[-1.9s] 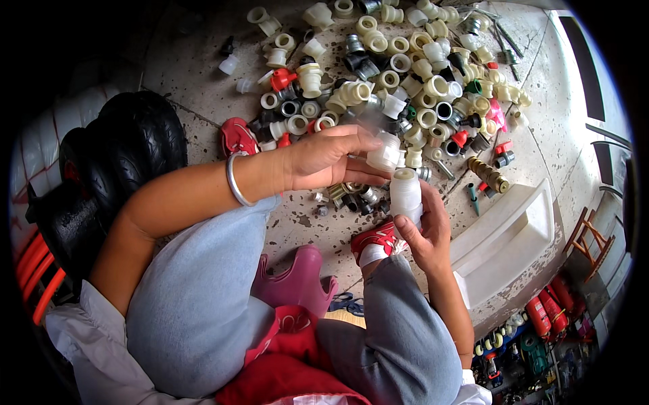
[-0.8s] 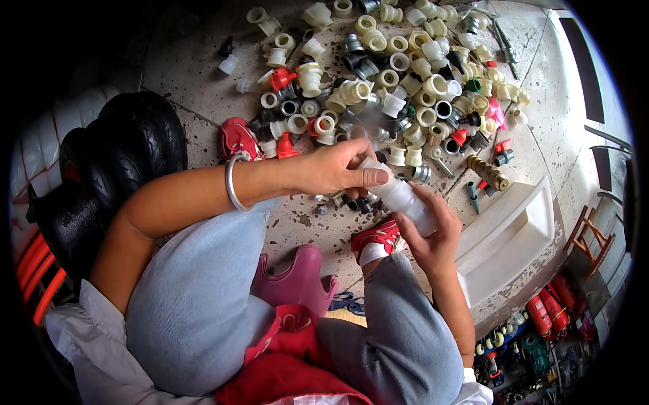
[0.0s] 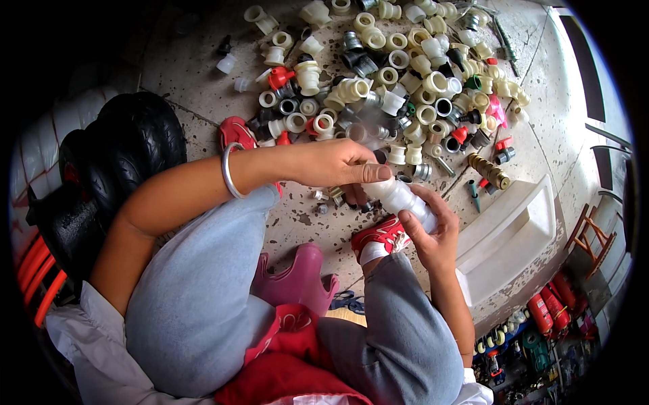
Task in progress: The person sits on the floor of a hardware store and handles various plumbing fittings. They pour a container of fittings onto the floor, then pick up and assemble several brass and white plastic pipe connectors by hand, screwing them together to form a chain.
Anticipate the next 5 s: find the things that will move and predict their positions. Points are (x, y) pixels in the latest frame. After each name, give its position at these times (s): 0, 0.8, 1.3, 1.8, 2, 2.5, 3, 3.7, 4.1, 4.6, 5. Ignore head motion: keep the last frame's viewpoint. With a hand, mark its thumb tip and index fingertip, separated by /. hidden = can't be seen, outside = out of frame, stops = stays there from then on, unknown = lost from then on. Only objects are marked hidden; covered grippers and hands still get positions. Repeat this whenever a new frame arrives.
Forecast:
chain of white plastic pipe connectors: (411, 207) (409, 207) (409, 207) (408, 207) (408, 204) (404, 204) (408, 194) (425, 211) (435, 206) (420, 201) (405, 198)
white threaded plastic connector: (379, 184) (375, 180) (376, 183) (376, 189) (377, 180) (375, 180) (389, 171) (413, 190) (426, 184) (395, 180) (378, 181)
translucent white plastic connector: (432, 48) (432, 48) (432, 48) (432, 48) (432, 48) (432, 48) (432, 48) (445, 44) (430, 122) (386, 166) (356, 161)
left hand: (371, 193)/(386, 169) (381, 192)/(394, 165) (374, 201)/(387, 171) (375, 201)/(385, 172) (385, 188)/(397, 165) (371, 202)/(377, 181) (388, 116)/(386, 100) (412, 52)/(442, 52) (420, 113)/(417, 106) (376, 145)/(379, 154) (359, 147)/(358, 164)
right hand: (402, 213)/(411, 189) (399, 215)/(409, 190) (396, 216)/(408, 191) (396, 216)/(406, 193) (400, 213)/(408, 191) (404, 207)/(401, 193) (420, 198)/(411, 190) (437, 215)/(426, 206) (443, 219)/(437, 199) (413, 215)/(429, 187) (402, 214)/(417, 182)

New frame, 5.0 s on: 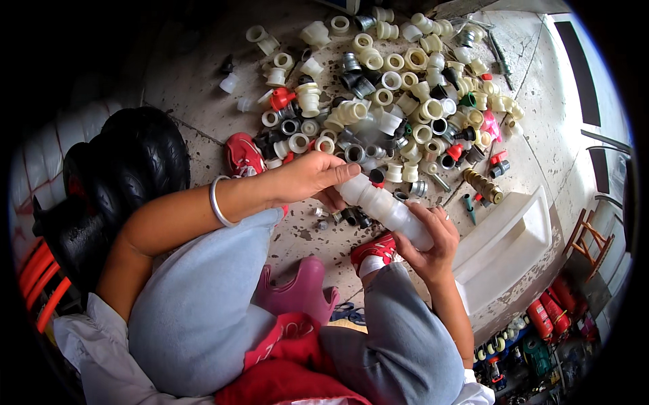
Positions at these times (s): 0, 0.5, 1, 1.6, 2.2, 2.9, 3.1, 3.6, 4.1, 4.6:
chain of white plastic pipe connectors: (400, 218) (396, 217) (395, 216) (394, 215) (393, 215) (393, 212) (389, 213) (364, 180) (337, 208) (347, 215)
white threaded plastic connector: (374, 201) (372, 204) (376, 204) (371, 204) (371, 204) (373, 200) (376, 202) (355, 160) (358, 201) (351, 216)
translucent white plastic connector: (353, 188) (350, 193) (358, 190) (349, 193) (351, 193) (354, 186) (358, 186) (344, 138) (375, 195) (359, 215)
left hand: (356, 170)/(356, 185) (353, 178)/(355, 181) (363, 206)/(374, 181) (356, 194)/(360, 176) (355, 198)/(360, 173) (355, 200)/(361, 190) (356, 207)/(371, 177) (361, 114)/(375, 112) (362, 215)/(358, 208) (334, 228)/(342, 199)
right hand: (397, 232)/(411, 202) (396, 230)/(403, 207) (407, 221)/(402, 211) (400, 224)/(400, 207) (396, 225)/(400, 207) (398, 223)/(401, 207) (406, 216)/(395, 210) (393, 179)/(361, 177) (374, 218)/(380, 177) (356, 220)/(362, 213)

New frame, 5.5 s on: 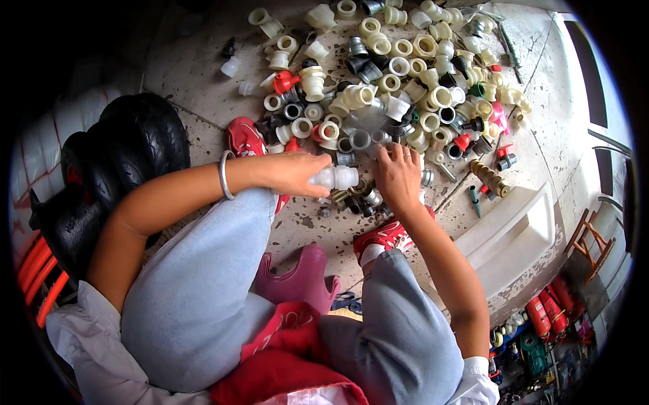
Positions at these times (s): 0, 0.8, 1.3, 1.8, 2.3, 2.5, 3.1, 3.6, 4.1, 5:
chain of white plastic pipe connectors: (329, 178) (345, 171) (351, 188) (347, 199) (350, 197) (350, 192) (351, 195) (352, 195) (352, 193) (350, 186)
white threaded plastic connector: (334, 178) (352, 170) (359, 189) (354, 201) (357, 198) (358, 193) (360, 196) (361, 196) (358, 194) (357, 187)
translucent white plastic connector: (348, 177) (366, 169) (370, 189) (364, 203) (366, 199) (368, 194) (369, 198) (371, 197) (369, 196) (369, 189)
short translucent white plastic connector: (380, 139) (398, 187) (388, 189) (380, 205) (380, 201) (384, 194) (382, 198) (384, 198) (384, 196) (384, 189)
left hand: (327, 195)/(325, 169) (350, 190)/(342, 166) (349, 206)/(342, 182) (342, 215)/(339, 188) (345, 213)/(341, 183) (345, 213)/(339, 185) (345, 212)/(341, 183) (348, 213)/(339, 184) (343, 214)/(342, 180) (346, 211)/(343, 177)
right hand: (371, 163)/(379, 143) (389, 194)/(394, 173) (381, 208)/(388, 176) (377, 209)/(384, 203) (386, 193)/(386, 177) (387, 192)/(385, 179) (382, 200)/(384, 181) (383, 201)/(384, 184) (374, 210)/(380, 191) (376, 209)/(386, 177)

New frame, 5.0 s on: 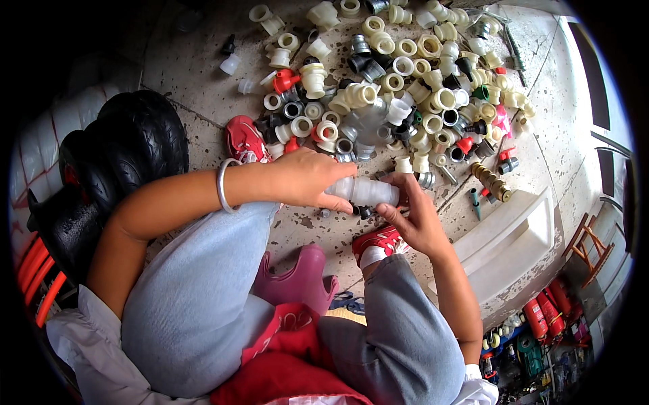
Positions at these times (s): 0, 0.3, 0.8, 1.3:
chain of white plastic pipe connectors: (351, 189) (352, 194) (349, 168) (348, 170)
white threaded plastic connector: (358, 190) (359, 195) (359, 165) (357, 167)
translucent white plastic connector: (370, 192) (371, 197) (368, 164) (366, 164)
short translucent white plastic connector: (386, 194) (385, 200) (379, 162) (376, 163)
left hand: (347, 214)/(344, 180) (346, 217)/(343, 182) (345, 189)/(336, 162) (345, 191)/(347, 158)
right hand: (377, 213)/(387, 180) (371, 215)/(385, 184) (462, 123)/(478, 98) (462, 114)/(462, 96)

